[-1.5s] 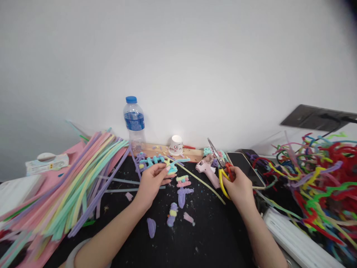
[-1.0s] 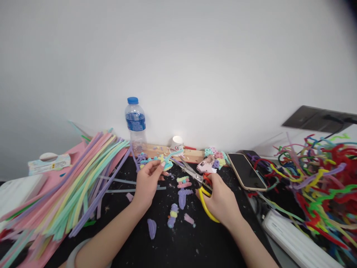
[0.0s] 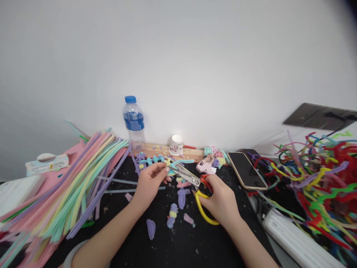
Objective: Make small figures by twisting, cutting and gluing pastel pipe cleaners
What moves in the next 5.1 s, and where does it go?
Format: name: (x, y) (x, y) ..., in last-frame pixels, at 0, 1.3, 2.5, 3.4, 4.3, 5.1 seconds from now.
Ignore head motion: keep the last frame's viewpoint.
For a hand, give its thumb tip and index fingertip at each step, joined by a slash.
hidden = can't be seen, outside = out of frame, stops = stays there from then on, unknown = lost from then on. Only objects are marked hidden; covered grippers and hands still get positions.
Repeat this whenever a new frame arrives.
red and yellow handled scissors: (200, 186) (201, 188) (221, 171) (221, 171) (228, 171) (228, 171)
teal and yellow pipe cleaner piece: (170, 165) (173, 174) (178, 176) (174, 176) (187, 180) (190, 195)
short teal pipe cleaner length: (187, 161) (192, 168) stops
left hand: (170, 168)/(168, 167) (175, 173)/(172, 177) (178, 177)/(175, 172) (177, 173)/(175, 174) (182, 180)/(184, 174) (191, 198)/(188, 199)
right hand: (201, 191)/(204, 187) (202, 192)/(203, 185) (222, 174)/(225, 171) (222, 174)/(225, 167) (208, 179)/(205, 170) (191, 189)/(194, 199)

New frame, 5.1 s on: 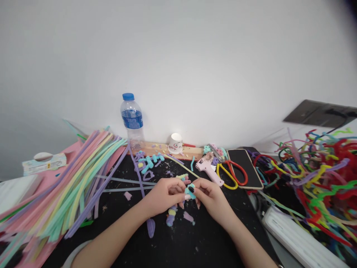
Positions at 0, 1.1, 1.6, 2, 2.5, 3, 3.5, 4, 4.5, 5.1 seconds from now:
teal and yellow pipe cleaner piece: (190, 194) (186, 189) (187, 190) (187, 190) (185, 195) (186, 192) (203, 180) (194, 189) (186, 196) (184, 198)
purple pipe cleaner piece: (182, 195) (182, 195) (182, 195) (182, 195) (182, 195) (182, 195) (182, 195) (180, 191) (179, 188) (179, 187)
left hand: (191, 196)/(187, 197) (187, 187)/(179, 197) (190, 189)/(185, 198) (190, 190)/(185, 200) (187, 183)/(179, 199) (189, 188)/(184, 200) (181, 181)/(179, 178) (179, 186)/(180, 185) (177, 181)/(179, 185) (175, 176)/(178, 181)
right hand: (191, 188)/(194, 197) (192, 188)/(197, 200) (190, 185)/(193, 197) (192, 186)/(195, 200) (189, 188)/(188, 201) (190, 187)/(191, 200) (208, 177)/(210, 190) (199, 184)/(201, 194) (194, 189)/(194, 202) (195, 186)/(197, 198)

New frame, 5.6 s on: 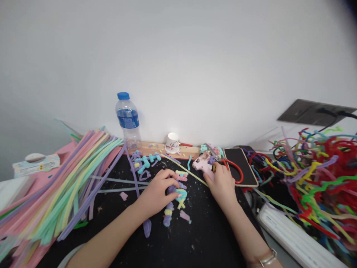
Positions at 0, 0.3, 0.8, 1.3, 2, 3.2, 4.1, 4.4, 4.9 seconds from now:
pink hot glue gun: (204, 165) (207, 160) (216, 157) (207, 177) (205, 184) stops
teal and yellow pipe cleaner piece: (181, 197) (181, 199) (176, 176) stops
left hand: (179, 192)/(180, 191) (179, 195)/(179, 192) (172, 172)/(169, 171) (169, 170)/(168, 167) (170, 173)/(171, 168) stops
right hand: (207, 173)/(214, 164) (212, 169)/(212, 161) (212, 170)/(211, 168) (206, 188)/(213, 194) (204, 197)/(212, 199) (202, 192)/(209, 201) stops

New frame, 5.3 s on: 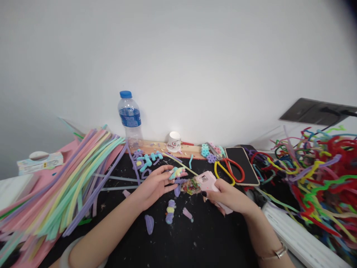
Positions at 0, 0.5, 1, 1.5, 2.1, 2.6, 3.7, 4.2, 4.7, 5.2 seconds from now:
pink hot glue gun: (206, 182) (216, 162) (209, 162) stops
teal and yellow pipe cleaner piece: (176, 172) (176, 173) (183, 184) (186, 194) (185, 191) (185, 193) (183, 195) (182, 194) (184, 196) (185, 195)
left hand: (173, 172)/(173, 167) (173, 172)/(173, 169) (183, 179)/(182, 176) (185, 187)/(186, 182) (178, 181)/(181, 183) (177, 184)/(180, 186) (178, 186)/(179, 187) (178, 185)/(179, 188) (177, 181)/(180, 183) (175, 176)/(177, 175)
right hand: (205, 194)/(212, 199) (214, 172)/(214, 179) (215, 171)/(215, 159) (189, 185)/(191, 191) (191, 182)/(194, 190) (190, 185)/(193, 191) (189, 187)/(191, 188) (185, 197)/(180, 195) (186, 190)/(183, 193) (192, 180)/(187, 179)

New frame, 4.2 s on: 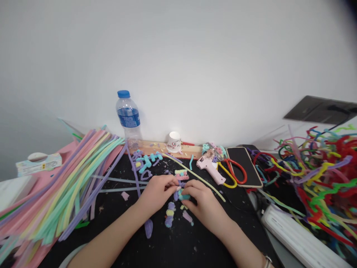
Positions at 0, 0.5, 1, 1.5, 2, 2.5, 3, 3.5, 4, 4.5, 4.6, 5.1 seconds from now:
teal and yellow pipe cleaner piece: (182, 196) (184, 198) (185, 197) (187, 194) (187, 198) (191, 199) (188, 199) (187, 199) (186, 200) (185, 201) (184, 201) (182, 199)
purple pipe cleaner piece: (178, 190) (178, 190) (178, 190) (182, 186) (181, 189) (187, 189) (183, 189) (182, 190) (180, 191) (179, 191) stops
pink, yellow and mint pipe cleaner piece: (181, 175) (182, 175) (181, 177) (185, 171) (184, 174) (192, 173) (191, 174) (190, 175) (188, 176) (186, 176) (185, 176) (181, 173)
purple pipe cleaner piece with yellow band: (170, 214) (170, 214) (170, 214) (170, 214) (170, 214) (170, 214) (171, 212) (173, 182) (175, 181) (172, 180) (173, 180) (169, 179)
left hand: (178, 187)/(179, 190) (177, 183)/(180, 185) (174, 178)/(176, 177) (179, 180)/(178, 174) (181, 181)/(178, 178) (178, 200)/(177, 191) (171, 217)/(170, 205) (173, 186)/(172, 180) (177, 185)/(176, 178) (176, 184)/(173, 176) (178, 187)/(175, 175) (178, 186)/(173, 179)
right hand: (185, 200)/(180, 197) (186, 193)/(182, 196) (193, 181)/(187, 181) (196, 177)/(192, 175) (190, 181)/(189, 174) (194, 176)/(195, 178) (190, 179)/(193, 180) (189, 180)/(193, 180) (188, 182)/(190, 181) (189, 180)/(189, 181) (188, 180)/(188, 182) (185, 190)/(187, 174)

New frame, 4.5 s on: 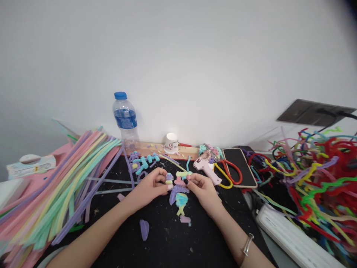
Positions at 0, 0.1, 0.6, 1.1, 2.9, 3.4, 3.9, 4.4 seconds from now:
teal and yellow pipe cleaner piece: (181, 202) (180, 202) (178, 200) (182, 195) stops
pink, yellow and mint pipe cleaner piece: (182, 177) (181, 177) (178, 175) (178, 174) (178, 175) (177, 176) (176, 177) (173, 177)
left hand: (172, 186)/(169, 178) (174, 189)/(171, 177) (174, 187)/(169, 180) (175, 186)/(171, 180) (174, 191)/(173, 185) (176, 194)/(175, 193) (176, 194)/(177, 193) (175, 192)/(177, 190)
right hand: (185, 181)/(185, 182) (184, 181)/(184, 183) (181, 191)/(184, 175) (183, 195)/(184, 177) (177, 196)/(176, 204) (177, 198)/(177, 203) (179, 199)/(176, 205) (180, 194)/(185, 206)

